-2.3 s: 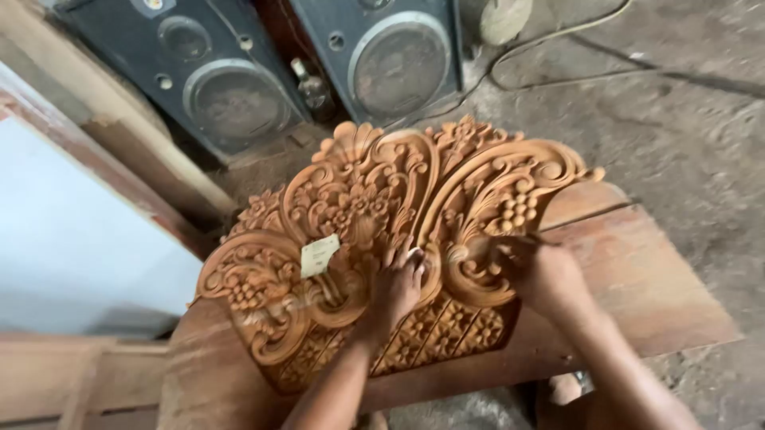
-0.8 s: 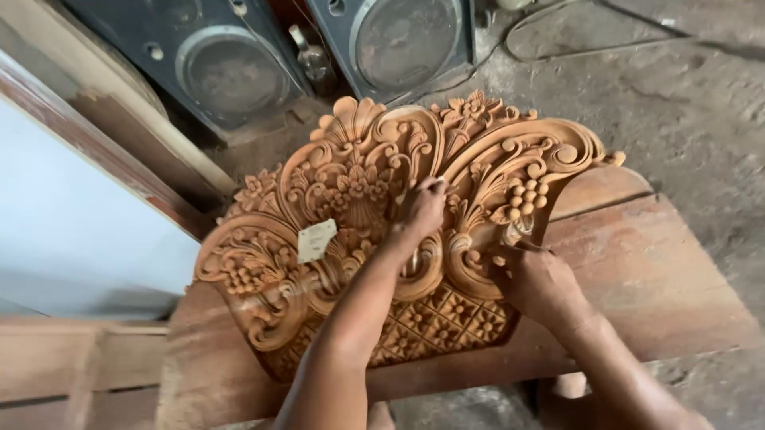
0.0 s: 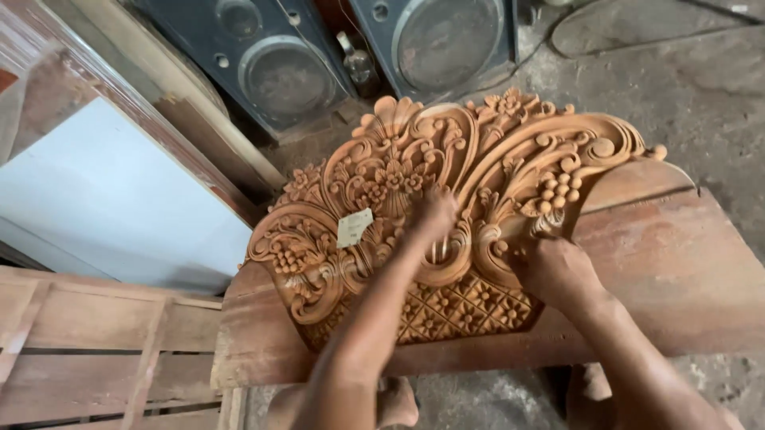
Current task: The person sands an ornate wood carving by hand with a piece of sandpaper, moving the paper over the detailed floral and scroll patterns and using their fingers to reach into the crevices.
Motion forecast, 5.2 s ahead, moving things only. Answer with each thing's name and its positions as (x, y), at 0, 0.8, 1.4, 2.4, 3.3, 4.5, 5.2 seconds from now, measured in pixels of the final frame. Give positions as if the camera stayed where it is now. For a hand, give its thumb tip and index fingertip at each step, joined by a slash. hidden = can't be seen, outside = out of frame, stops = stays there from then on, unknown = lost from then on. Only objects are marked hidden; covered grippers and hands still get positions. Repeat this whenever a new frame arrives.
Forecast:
left hand: (442, 208)/(443, 217) (433, 260)/(443, 253) (437, 282)/(442, 281) (395, 225)/(392, 222) (419, 261)/(395, 245) (415, 263)/(393, 247) (412, 265)/(392, 246)
right hand: (510, 253)/(514, 249) (513, 258)/(518, 251) (499, 264)/(512, 255) (496, 219)/(507, 210) (472, 193)/(484, 179) (448, 218)/(447, 214) (450, 228)/(461, 236)

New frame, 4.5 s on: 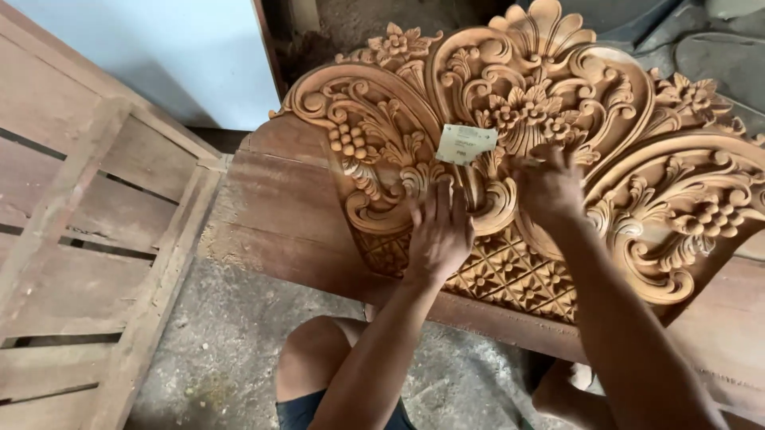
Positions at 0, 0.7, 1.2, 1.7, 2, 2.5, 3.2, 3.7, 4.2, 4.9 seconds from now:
reddish sandpaper piece with pale backing: hidden hidden hidden (535, 179) (531, 182) (525, 187) (515, 193) (483, 158) (484, 139) (489, 136)
left hand: (471, 218)/(456, 188) (468, 219)/(455, 187) (474, 220)/(460, 190) (472, 221)/(458, 187) (473, 218)/(459, 186) (474, 221)/(459, 191) (456, 214)/(461, 180) (458, 217)/(460, 178) (475, 236)/(454, 179) (451, 203)/(446, 176)
right hand: (526, 183)/(519, 174) (520, 195)/(519, 205) (528, 178)/(518, 171) (521, 195)/(513, 192) (523, 183)/(521, 185) (529, 188)/(527, 196) (501, 216)/(503, 190) (482, 183)/(482, 158) (485, 171)/(484, 155) (486, 143)/(482, 138)

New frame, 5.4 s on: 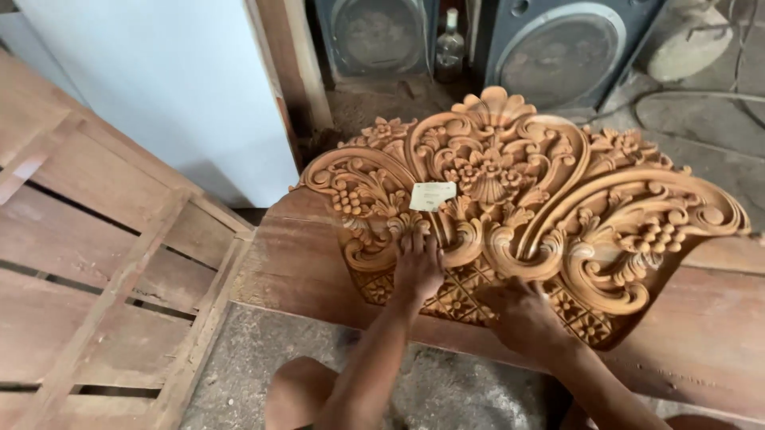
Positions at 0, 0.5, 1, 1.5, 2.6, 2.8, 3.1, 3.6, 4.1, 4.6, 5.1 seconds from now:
pale printed sandpaper piece: (432, 196) (432, 196) (432, 196) (432, 196) (509, 254) (513, 251) (513, 245) (512, 251) (510, 249) (503, 242) (503, 239)
reddish sandpaper piece with pale backing: (490, 294) (524, 303) (472, 296) (361, 289) (405, 217) (418, 256) (422, 220) (423, 237) (405, 216) (393, 231) (382, 245)
left hand: (442, 252)/(434, 237) (449, 380)/(448, 360) (442, 352)/(445, 343) (370, 302)/(382, 296) (406, 227)/(402, 235) (412, 269)/(419, 261) (418, 229)/(419, 230) (425, 243)/(418, 239) (415, 237)/(408, 242) (393, 242)/(390, 251) (388, 255)/(395, 234)
right hand: (484, 318)/(471, 294) (527, 330)/(523, 310) (482, 292)/(482, 281) (432, 273)/(448, 253) (508, 280)/(517, 252) (519, 275)/(519, 244) (514, 269)/(521, 239) (521, 274)/(525, 242) (527, 280)/(517, 242) (516, 268)/(515, 235) (506, 264)/(515, 231)

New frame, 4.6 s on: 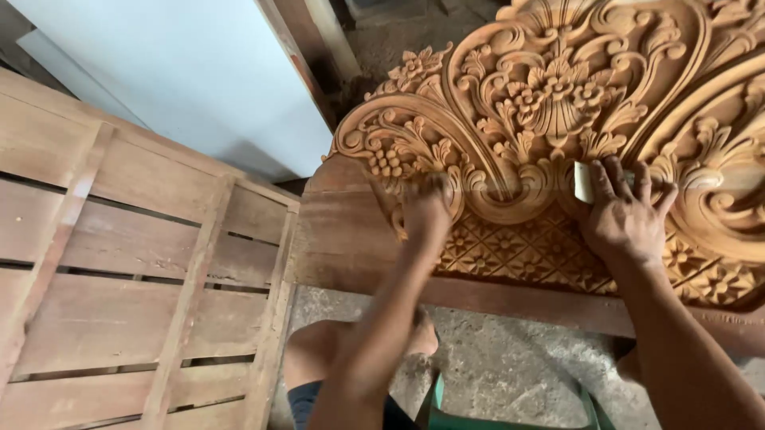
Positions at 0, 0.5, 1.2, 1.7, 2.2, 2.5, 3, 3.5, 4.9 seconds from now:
pale printed sandpaper piece: (586, 182) (588, 176) (586, 174) (589, 183) (592, 199) (546, 207) (542, 195) (552, 210) (505, 172)
reddish sandpaper piece with pale backing: (441, 172) (431, 188) hidden hidden (461, 207) (454, 192) (436, 196) (442, 212) (454, 195)
left hand: (443, 186)/(441, 195) (439, 198)/(445, 174) (447, 238)/(453, 236) (475, 222)/(495, 208) (471, 222)/(481, 212) (464, 210)/(463, 190) (466, 213)/(454, 191) (470, 218)/(457, 194) (463, 213)/(448, 186)
right hand: (600, 199)/(601, 158) (586, 195)/(600, 151) (594, 189)/(603, 145) (577, 195)/(606, 152) (581, 207)/(584, 181) (528, 227)/(529, 200) (546, 229)/(508, 217) (577, 241)/(551, 220) (510, 183)/(502, 164)

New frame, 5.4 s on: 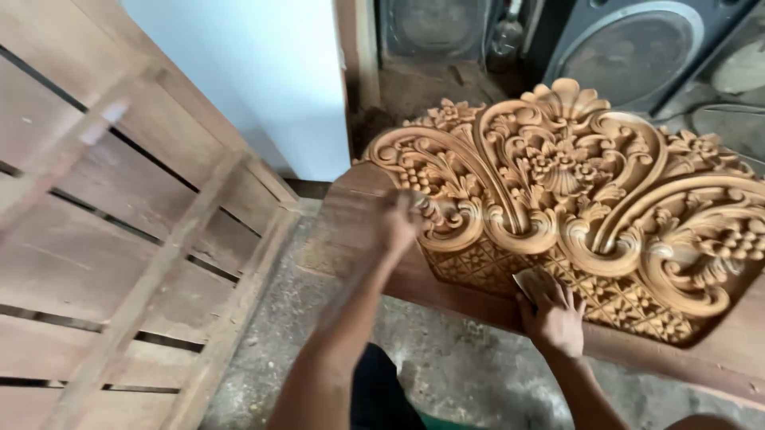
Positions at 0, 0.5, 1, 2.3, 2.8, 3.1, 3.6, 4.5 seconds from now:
ornate carved wooden panel: (562, 217) (562, 217) (590, 203) (576, 206) (577, 214) (581, 220) (581, 206) (591, 237)
pale printed sandpaper piece: (532, 284) (550, 295) (637, 269) (646, 284) (582, 341) (611, 322) (670, 266) (709, 331)
reddish sandpaper piece with pale backing: (409, 203) (330, 209) (371, 273) hidden (415, 205) (414, 236) (474, 295) (558, 324)
left hand: (413, 210)/(413, 195) (339, 216)/(324, 202) (371, 284)/(366, 257) (420, 313)/(393, 290) (419, 217)/(404, 189) (419, 243)/(395, 215) (482, 306)/(438, 274) (530, 322)/(529, 301)
right hand: (521, 297)/(528, 276) (544, 308)/(540, 288) (625, 277)/(627, 262) (636, 296)/(636, 276) (570, 363)/(579, 335) (600, 347)/(602, 317) (641, 302)/(676, 258) (700, 331)/(709, 322)

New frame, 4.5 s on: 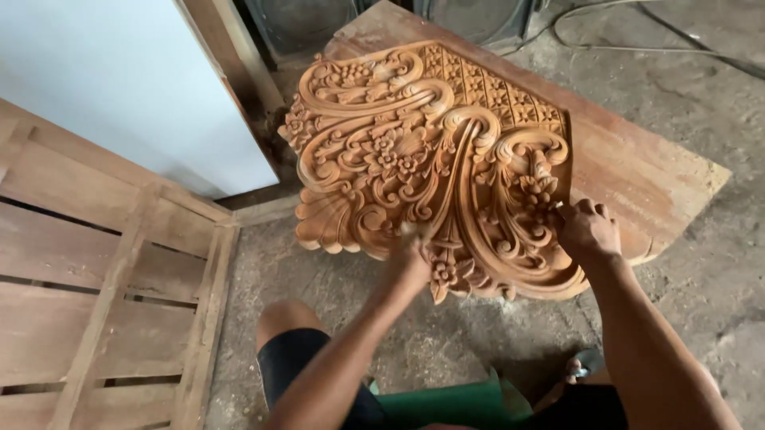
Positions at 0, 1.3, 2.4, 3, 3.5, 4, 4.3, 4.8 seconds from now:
pale printed sandpaper piece: (559, 213) (517, 243) (470, 246) (472, 218) (470, 206) (468, 194) hidden hidden
reddish sandpaper piece with pale backing: (414, 233) (390, 208) (390, 208) (390, 208) (390, 208) (390, 208) (385, 202) (375, 210)
left hand: (425, 248)/(426, 234) (459, 308)/(447, 273) (426, 241)/(403, 216) (426, 246)/(404, 215) (418, 233)/(399, 205) (438, 251)/(404, 213) (412, 233)/(400, 226) (405, 241)/(389, 222)
right hand: (550, 214)/(561, 206) (508, 261)/(504, 233) (471, 265)/(481, 254) (460, 224)/(471, 214) (462, 227)/(469, 215) (458, 200)/(471, 205) (454, 217)/(458, 199) (495, 179)/(515, 186)

